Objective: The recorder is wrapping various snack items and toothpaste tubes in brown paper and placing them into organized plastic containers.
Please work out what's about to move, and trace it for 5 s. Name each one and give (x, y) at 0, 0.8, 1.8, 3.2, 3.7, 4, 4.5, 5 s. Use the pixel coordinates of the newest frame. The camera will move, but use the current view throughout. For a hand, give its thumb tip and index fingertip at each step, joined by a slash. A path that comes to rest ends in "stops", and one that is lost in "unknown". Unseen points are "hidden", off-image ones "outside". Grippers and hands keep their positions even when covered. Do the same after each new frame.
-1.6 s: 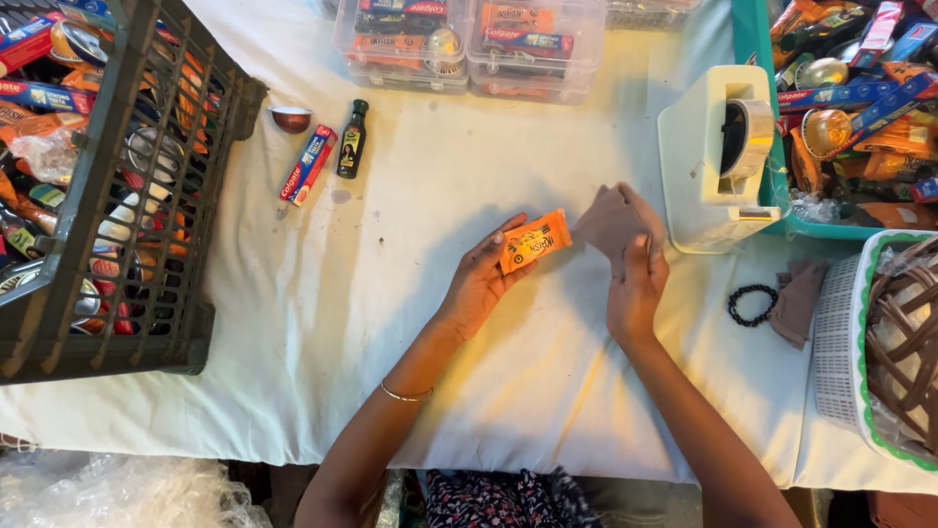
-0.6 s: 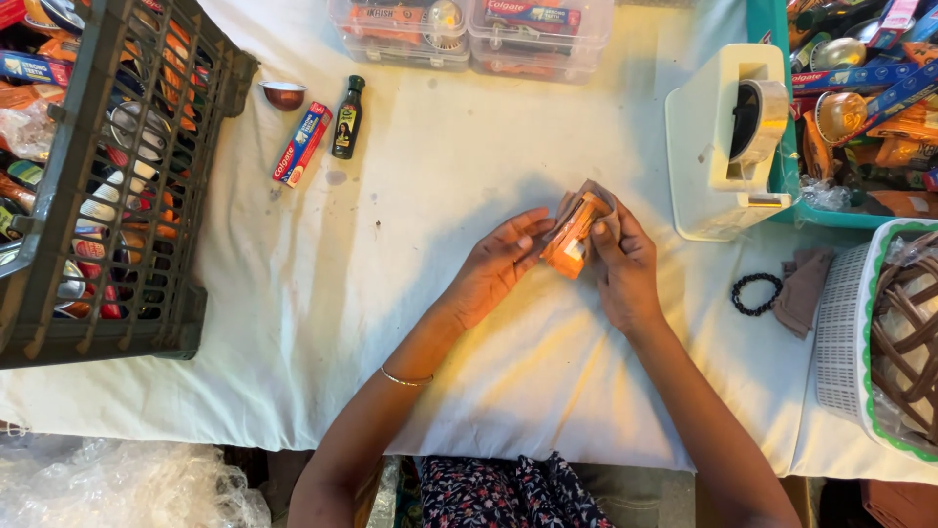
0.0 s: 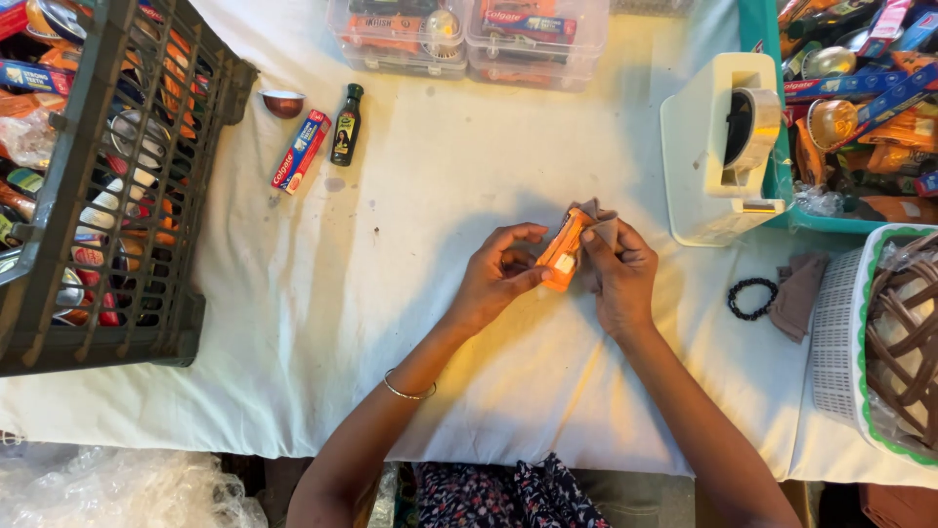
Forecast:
small orange rusk packet: (566, 249) (550, 240) (531, 244) (528, 257) (548, 248) (531, 251) (551, 249) (552, 249)
brown cloth piece: (599, 227) (567, 227) (568, 216) (556, 250) (595, 235) (547, 254) (583, 249) (593, 234)
left hand: (548, 274)/(541, 232) (539, 257)/(538, 222) (527, 248)/(523, 249) (524, 255)/(529, 245) (526, 252)/(529, 244) (525, 256)/(529, 249) (530, 255)/(531, 248) (533, 257)/(532, 247)
right hand: (593, 232)/(590, 220) (560, 243)/(555, 218) (546, 267)/(541, 221) (576, 252)/(556, 233) (614, 234)/(603, 216) (561, 257)/(545, 237) (606, 241)/(583, 231) (596, 241)/(589, 218)

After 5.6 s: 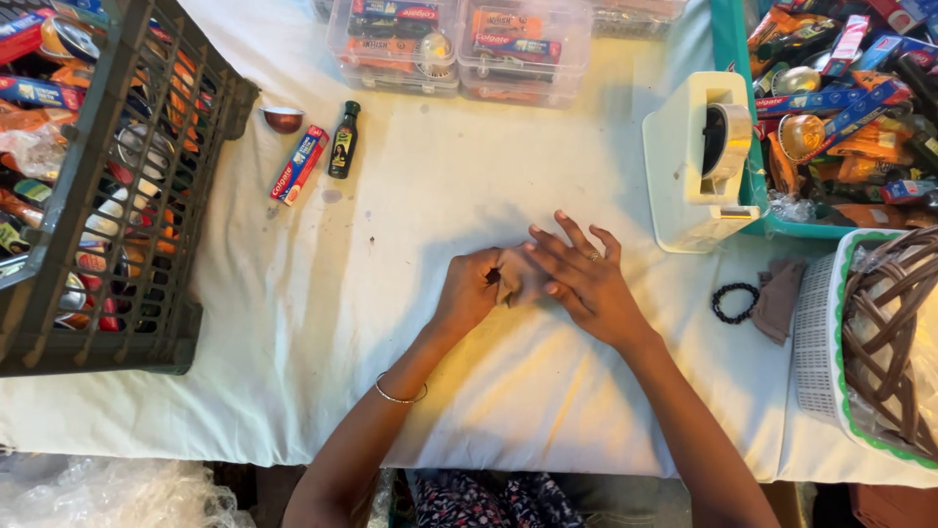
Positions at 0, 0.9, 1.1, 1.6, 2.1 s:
small orange rusk packet: (541, 267) (540, 272) (540, 271) (529, 270) (518, 269)
brown cloth piece: (510, 276) (545, 279) (545, 278) (533, 289) (541, 271)
left hand: (509, 278)/(511, 276) (518, 275)/(523, 266) (521, 274)/(525, 266) (534, 283)/(543, 238) (519, 266)/(525, 250)
right hand: (548, 282)/(534, 242) (585, 256)/(566, 254) (588, 254)/(568, 251) (545, 267)/(541, 256) outside/(643, 524)

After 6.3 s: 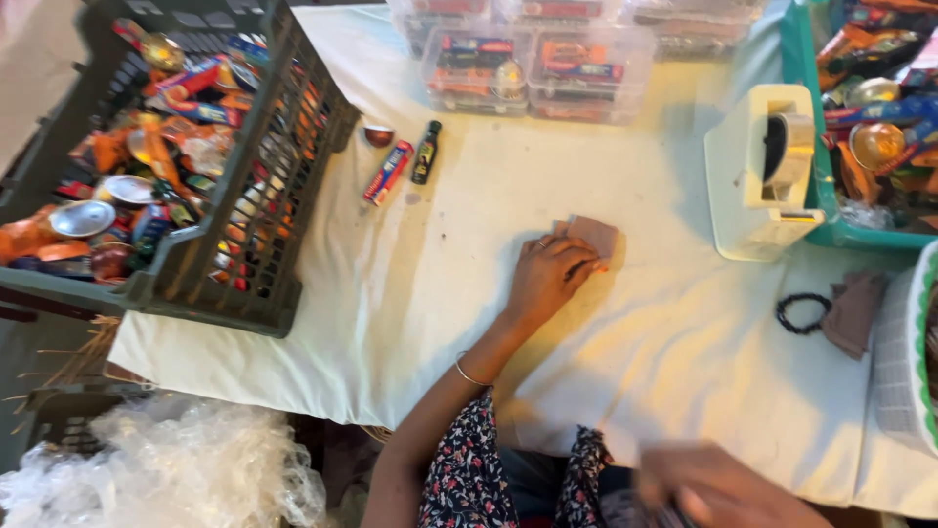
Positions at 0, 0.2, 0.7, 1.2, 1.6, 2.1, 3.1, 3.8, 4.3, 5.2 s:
small orange rusk packet: (598, 265) (603, 269) (580, 264) (557, 259) (574, 261) (594, 264) (590, 269) (596, 265) (587, 268) (571, 273)
brown cloth piece: (589, 238) (595, 241) (596, 236) (594, 253) (606, 238) (639, 234) (612, 270) (623, 268) (609, 266) (591, 268)
left hand: (595, 266)/(592, 260) (600, 269)/(597, 262) (593, 283)/(592, 259) (572, 291)/(577, 234) (579, 283)/(587, 213) (585, 276)/(570, 242) (583, 268)/(581, 266) (590, 270)/(587, 265) (590, 269)/(590, 262) (580, 258)/(582, 268)
right hand: outside (639, 426)/(635, 428) (596, 291)/(588, 247) (606, 282)/(597, 265) (581, 290)/(574, 255) (644, 254)/(643, 242) (634, 277)/(621, 255) (637, 272)/(626, 257) (619, 278)/(614, 260) (621, 273)/(595, 245)

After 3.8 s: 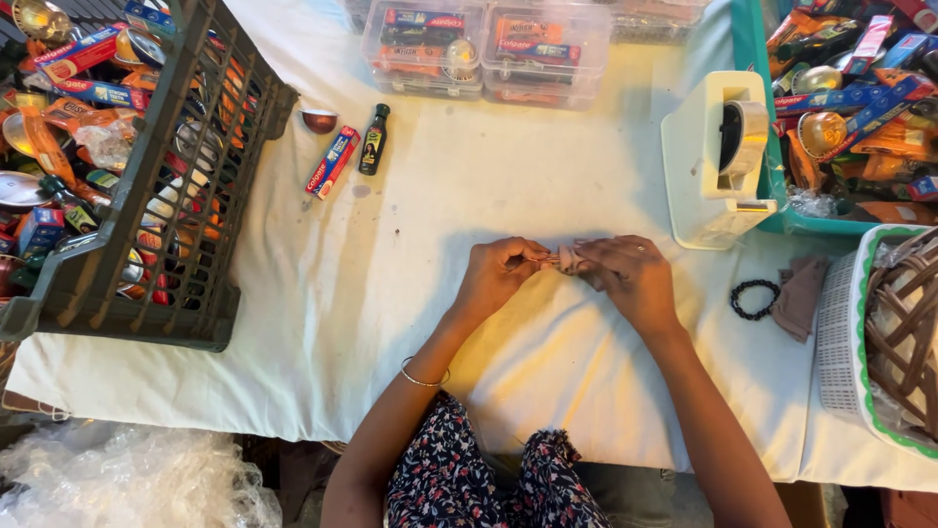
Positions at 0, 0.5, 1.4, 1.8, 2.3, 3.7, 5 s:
small orange rusk packet: (550, 258) (541, 261) (525, 267) (544, 259) (564, 251) (552, 241) (560, 258)
brown cloth piece: (576, 261) (563, 260) (544, 264) (572, 252) (613, 232) (643, 225) (589, 261)
left hand: (544, 264)/(541, 258) (544, 263)/(544, 255) (533, 251)/(536, 262) (536, 245)/(533, 237) (536, 240)/(544, 243) (522, 232)/(541, 239) (538, 248)/(557, 250)
right hand: (590, 264)/(579, 250) (573, 272)/(568, 254) (575, 267)/(548, 240) (593, 257)/(585, 233) (624, 242)/(622, 215) (648, 235)/(630, 234) (590, 258)/(586, 237)

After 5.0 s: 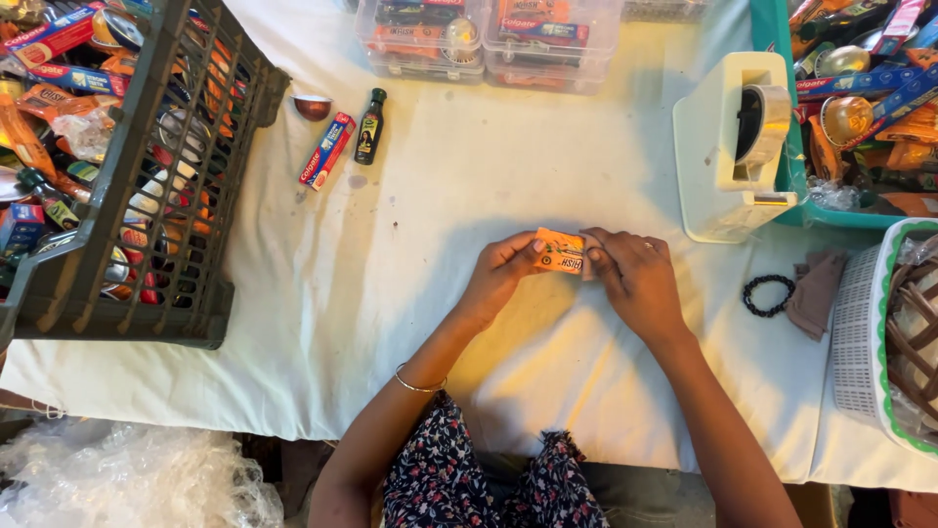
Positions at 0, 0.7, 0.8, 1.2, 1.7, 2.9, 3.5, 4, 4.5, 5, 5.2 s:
small orange rusk packet: (561, 252) (557, 250) (569, 253) (558, 245) hidden (569, 250) (539, 256) (563, 233) (577, 209) (531, 244) (540, 243)
brown cloth piece: (592, 255) (576, 253) (596, 239) (594, 240) (566, 244) (636, 224) (559, 264) (634, 225) (571, 242) (565, 236) (582, 227)
left hand: (538, 242)/(558, 243) (554, 253)/(572, 247) (549, 248)/(571, 244) (522, 228)/(552, 227) (531, 234)/(552, 216) (538, 242)/(557, 240) (537, 246)/(549, 259) (541, 260)/(559, 246) (525, 277)/(527, 278) (523, 279)/(537, 274) (523, 280)/(543, 269)
right hand: (593, 253)/(588, 230) (578, 253)/(566, 223) (598, 243)/(588, 220) (603, 256)/(602, 240) (563, 292)/(562, 257) (637, 243)/(627, 242) (576, 279)/(556, 230) (646, 229)/(645, 241) (556, 297)/(560, 263) (543, 289)/(547, 233) (568, 258)/(571, 214)

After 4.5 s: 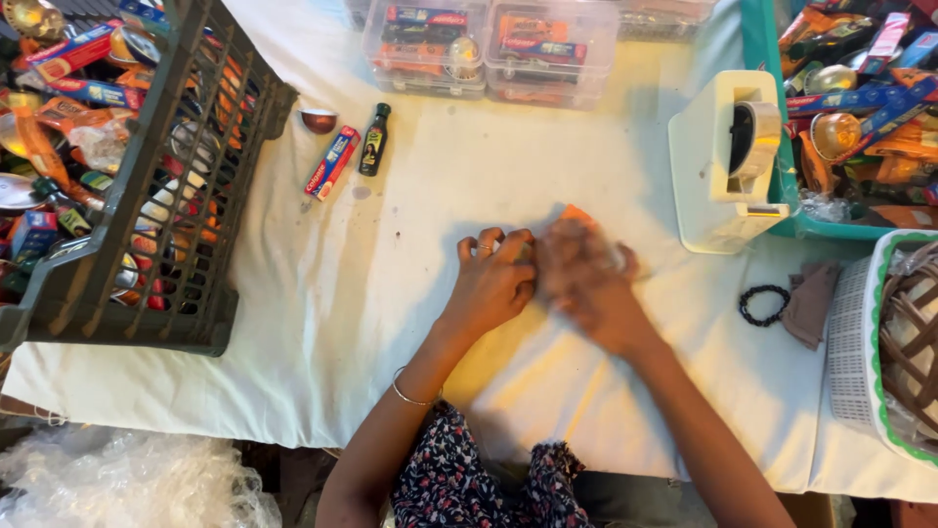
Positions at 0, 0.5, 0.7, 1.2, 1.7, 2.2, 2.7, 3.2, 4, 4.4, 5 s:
small orange rusk packet: (575, 219) (530, 252) (538, 252) (545, 250) (567, 249) (564, 260) (564, 258) (556, 262) (547, 265) (559, 258) (555, 261)
brown cloth piece: (569, 251) (562, 244) (580, 236) (579, 239) (617, 238) (609, 239) (608, 234) (600, 246) (580, 253) (604, 242) (589, 248)
left hand: (524, 285)/(525, 285) (522, 287)/(535, 281) (522, 287)/(542, 277) (518, 279)/(542, 273) (533, 282)/(542, 275) (530, 289)/(546, 283) (528, 287)/(542, 284) (525, 289)/(543, 284) (528, 290)/(547, 284) (526, 290)/(542, 284) (528, 287)/(556, 275)
right hand: (554, 305)/(558, 272) (542, 296)/(545, 242) (566, 266)/(568, 223) (562, 270)/(572, 227) (622, 244)/(625, 216) (584, 269)/(596, 224) (585, 275)/(600, 226) (566, 285)/(586, 227) (540, 315)/(562, 247) (557, 299)/(598, 233) (558, 292)/(581, 231)

